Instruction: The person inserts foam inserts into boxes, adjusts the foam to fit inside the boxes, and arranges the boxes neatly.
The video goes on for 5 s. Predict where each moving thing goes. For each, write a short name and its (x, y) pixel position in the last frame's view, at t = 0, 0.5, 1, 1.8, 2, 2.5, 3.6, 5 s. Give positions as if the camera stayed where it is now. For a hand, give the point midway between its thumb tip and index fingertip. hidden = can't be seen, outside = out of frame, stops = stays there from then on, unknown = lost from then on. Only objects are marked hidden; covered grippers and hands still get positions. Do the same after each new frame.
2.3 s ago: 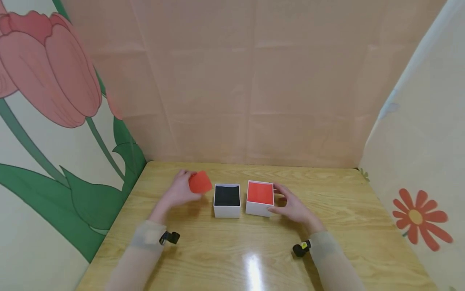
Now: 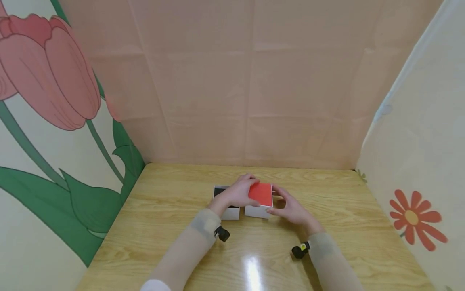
left hand: (269, 192) (261, 188) (261, 190) (260, 192) (266, 191) (277, 193) (278, 197) (265, 193)

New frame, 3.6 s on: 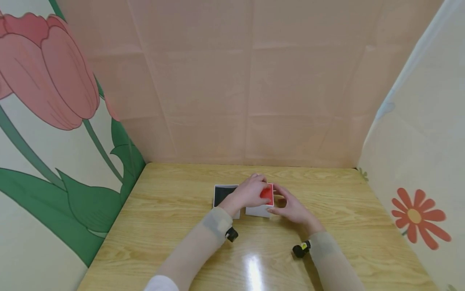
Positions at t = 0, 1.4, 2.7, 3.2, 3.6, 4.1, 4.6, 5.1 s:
left hand: (279, 196) (266, 192) (267, 196) (277, 196) (278, 196) (278, 196) (277, 195) (253, 183)

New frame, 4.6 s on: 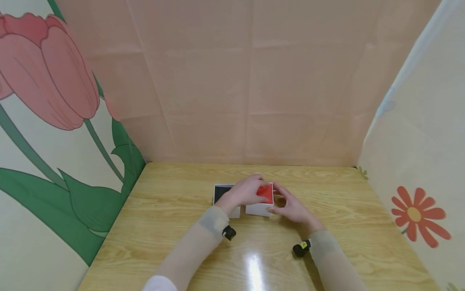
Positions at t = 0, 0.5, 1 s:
left hand: (278, 194) (254, 182) (209, 192)
right hand: (278, 196) (279, 195) (293, 197)

